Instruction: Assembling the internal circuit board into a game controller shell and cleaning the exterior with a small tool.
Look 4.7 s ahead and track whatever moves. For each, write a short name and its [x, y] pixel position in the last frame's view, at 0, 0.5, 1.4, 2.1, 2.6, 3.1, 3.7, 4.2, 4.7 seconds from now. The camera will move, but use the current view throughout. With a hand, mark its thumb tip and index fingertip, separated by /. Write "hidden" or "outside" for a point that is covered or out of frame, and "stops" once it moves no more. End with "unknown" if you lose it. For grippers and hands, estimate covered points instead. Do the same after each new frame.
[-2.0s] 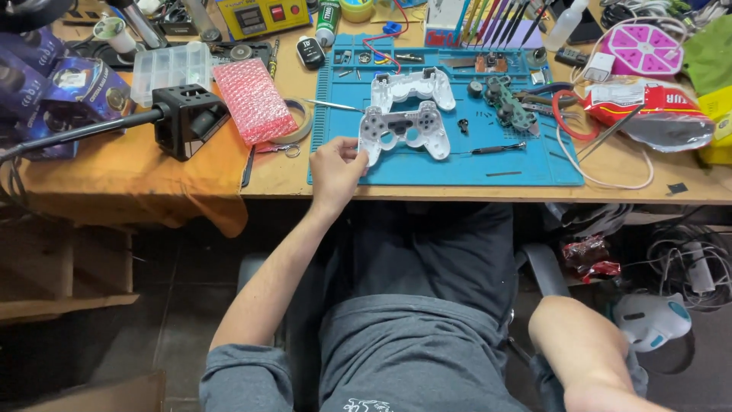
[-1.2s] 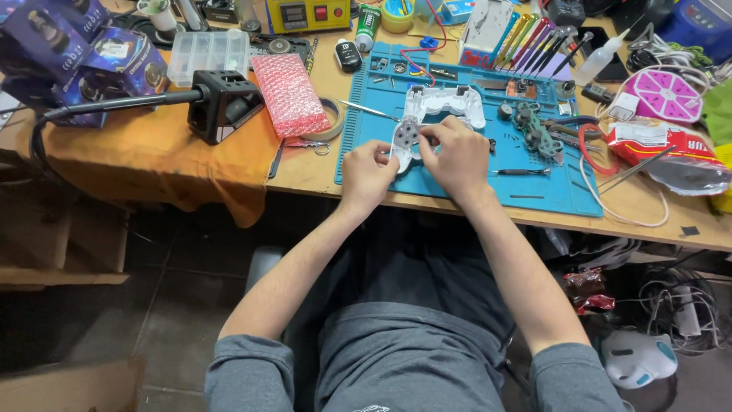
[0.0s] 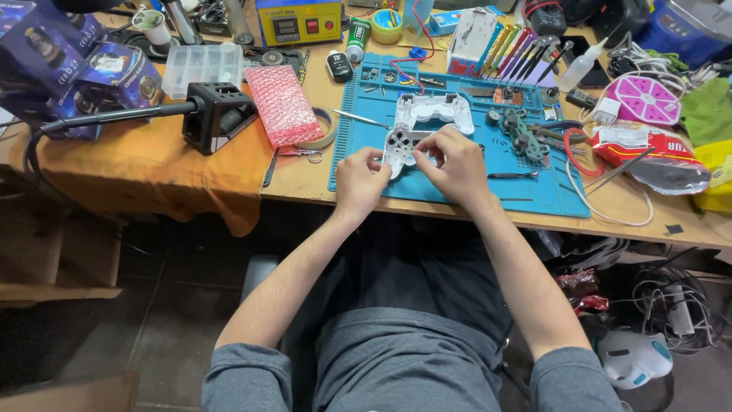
translucent rubber button pad: [448, 147] [489, 150] [500, 163] hidden hidden hidden hidden hidden [507, 164]
translucent rubber button pad: [449, 141] [449, 141] [449, 141] [449, 138] [445, 134] [447, 135] [459, 141] [492, 152] [524, 163]
right hand: [415, 149]/[419, 150] [504, 155]/[507, 152] [508, 156]/[510, 154] [450, 142]/[449, 140] [455, 138]/[443, 135] [449, 133]/[454, 135] [457, 148]/[467, 147] [476, 147]/[480, 147] [524, 158]/[528, 154]

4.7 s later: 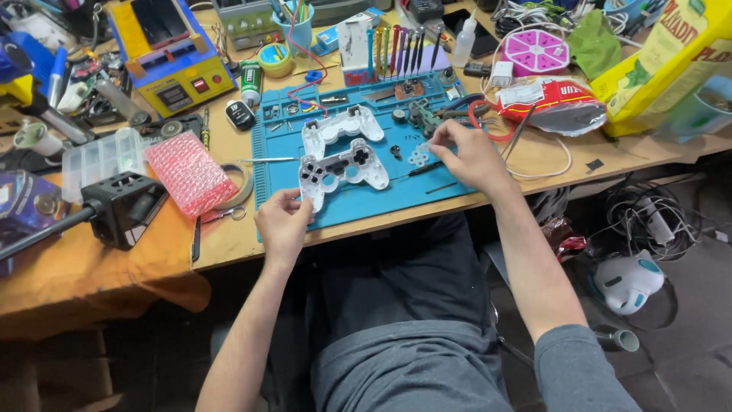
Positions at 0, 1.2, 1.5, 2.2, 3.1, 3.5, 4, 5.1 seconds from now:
dark gray rubber contact strip: [336, 164] [336, 164] [336, 164] [337, 162] [337, 166] [418, 151] [423, 170] hidden
right hand: [433, 148]/[435, 143] [392, 173]/[395, 169] [351, 169]/[352, 163] [350, 165]/[352, 158] [350, 173]/[351, 171] [432, 148]/[434, 148] [430, 163]/[435, 163] [369, 162]/[371, 159]

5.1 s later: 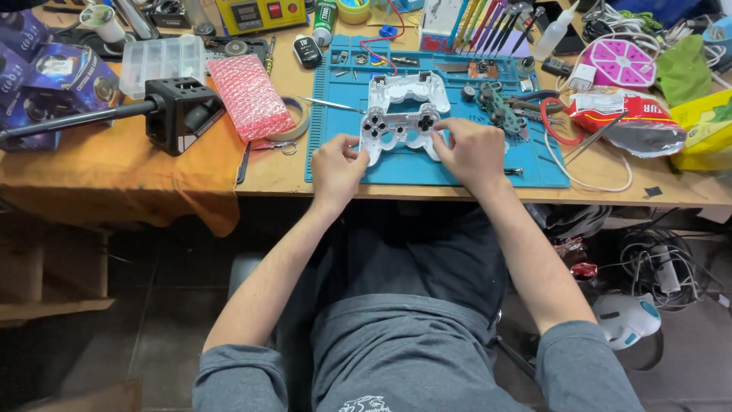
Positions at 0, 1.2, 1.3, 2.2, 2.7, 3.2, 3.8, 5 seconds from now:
right hand: [433, 132]/[435, 130] [510, 134]/[513, 136] [525, 141]/[528, 143] [391, 147]/[395, 144] [419, 197]/[420, 192] [422, 190]/[425, 186] [435, 185]/[437, 180] [563, 124]/[565, 132]

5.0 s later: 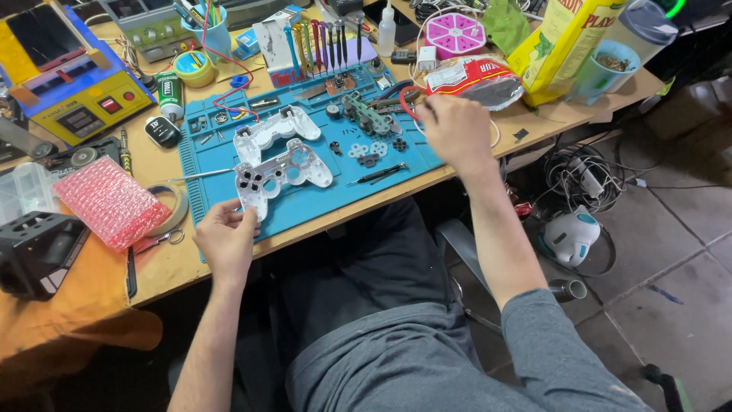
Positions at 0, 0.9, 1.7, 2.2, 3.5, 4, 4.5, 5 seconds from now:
long metal tweezers: hidden [456, 109] [456, 109] [449, 107] [275, 196] [275, 194] [291, 191] [370, 139]
right hand: [417, 111]/[424, 115] [468, 80]/[460, 97] [472, 71]/[462, 92] [444, 96]/[446, 91] [279, 186]/[283, 192] [275, 187]/[279, 193] [301, 184]/[307, 189] [377, 131]/[381, 127]

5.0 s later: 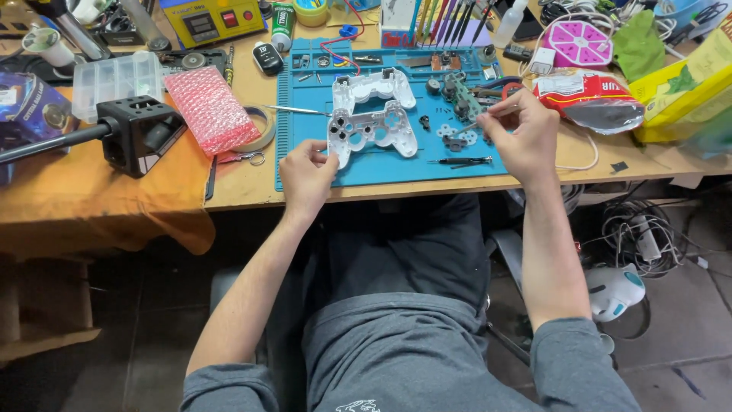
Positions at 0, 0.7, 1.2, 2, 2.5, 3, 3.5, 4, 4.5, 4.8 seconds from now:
long metal tweezers: [485, 119] [475, 122] [449, 126] [366, 149] [368, 148] [418, 122] [454, 107] [458, 102] [407, 122] [369, 131]
small round black button: [343, 134] [343, 134] [343, 134] [343, 134] [342, 136] [390, 136] [439, 136] [439, 147] stops
right hand: [484, 115]/[491, 112] [473, 117]/[476, 108] [449, 118]/[454, 119] [361, 149]/[369, 155] [360, 150]/[368, 157] [418, 118]/[430, 119] [455, 105]/[455, 72] [458, 103]/[459, 68] [400, 119]/[403, 118] [367, 133]/[370, 139]

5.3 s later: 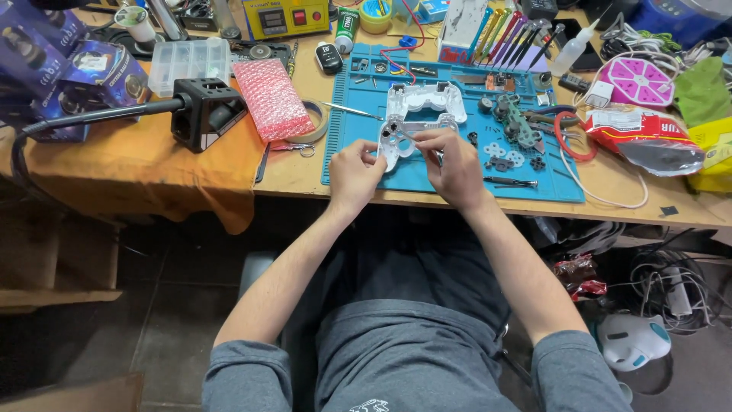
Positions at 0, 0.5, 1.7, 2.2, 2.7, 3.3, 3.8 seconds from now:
long metal tweezers: [421, 145] [423, 146] [510, 111] [444, 140] [415, 147] [425, 146] [518, 114]
small round black button: [392, 127] [394, 128] [490, 139] stops
small round black button: [385, 133] [385, 133] [385, 133] [385, 133] [385, 133] [387, 132] [495, 131]
right hand: [419, 142]/[420, 147] [422, 143]/[420, 149] [506, 109]/[514, 84] [433, 145]/[448, 142] [406, 147]/[416, 150] [420, 148]/[433, 154] [516, 98]/[525, 82]

